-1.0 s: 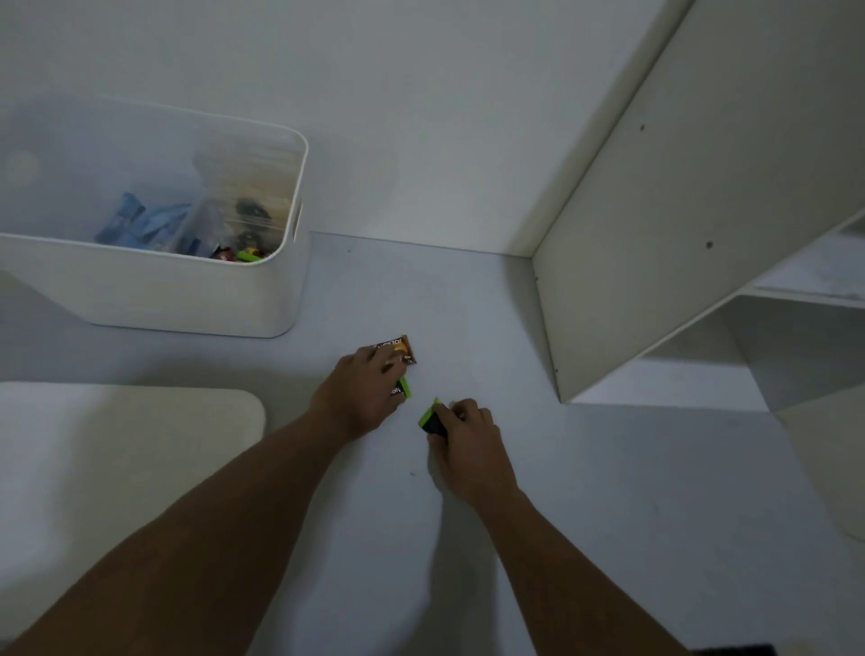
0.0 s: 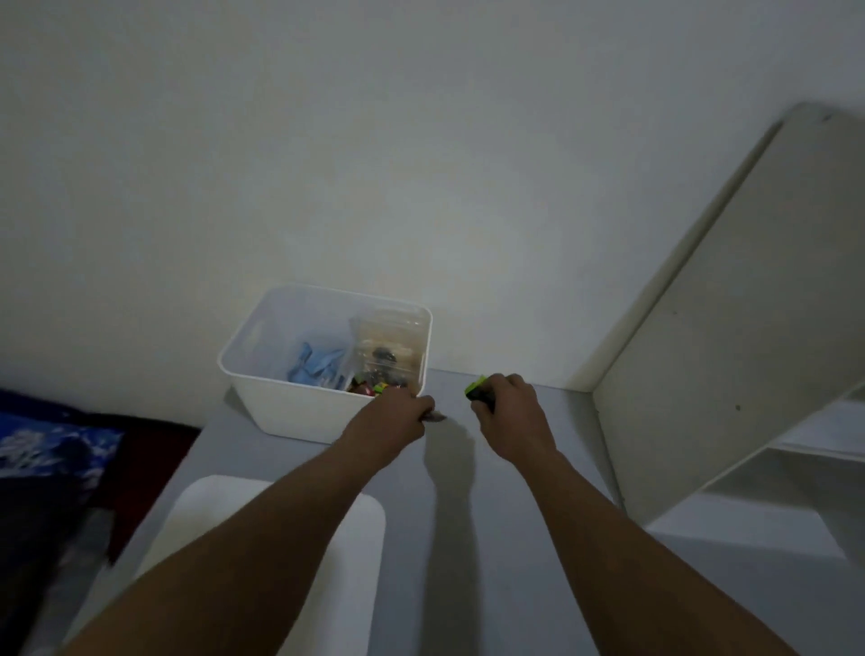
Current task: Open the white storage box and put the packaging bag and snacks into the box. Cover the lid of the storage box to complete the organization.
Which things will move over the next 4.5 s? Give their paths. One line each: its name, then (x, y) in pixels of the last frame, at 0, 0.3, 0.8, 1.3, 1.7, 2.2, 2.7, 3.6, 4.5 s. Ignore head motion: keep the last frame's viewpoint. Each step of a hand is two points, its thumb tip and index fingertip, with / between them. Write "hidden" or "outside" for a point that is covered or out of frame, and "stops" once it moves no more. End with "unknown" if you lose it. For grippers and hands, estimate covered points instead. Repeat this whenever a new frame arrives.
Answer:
orange-brown snack packets: (431, 415) (370, 326) (395, 354) (384, 362) (384, 362) (384, 362) (384, 362) hidden hidden
green and black snack packet: (478, 391) (408, 351) (369, 376) (369, 376) hidden hidden hidden hidden hidden
white storage box lid: (264, 575) (264, 575) (264, 575) (264, 575) (264, 575) (244, 578) (243, 591) (234, 404) (318, 339)
left hand: (414, 420)/(422, 411) (347, 333)/(351, 319) (373, 343)/(362, 340) (327, 357)/(308, 338) (214, 485)/(185, 435) (181, 584)/(153, 522) (166, 570)/(150, 564) (111, 363)/(117, 334) (252, 312)/(247, 306)
right hand: (477, 402)/(480, 394) (408, 357)/(410, 354) (398, 361)/(404, 360) (380, 359)/(406, 353) (319, 495)/(364, 461) (312, 604)/(366, 569) (326, 594)/(349, 592) (355, 427)/(384, 410) (385, 344)/(415, 338)

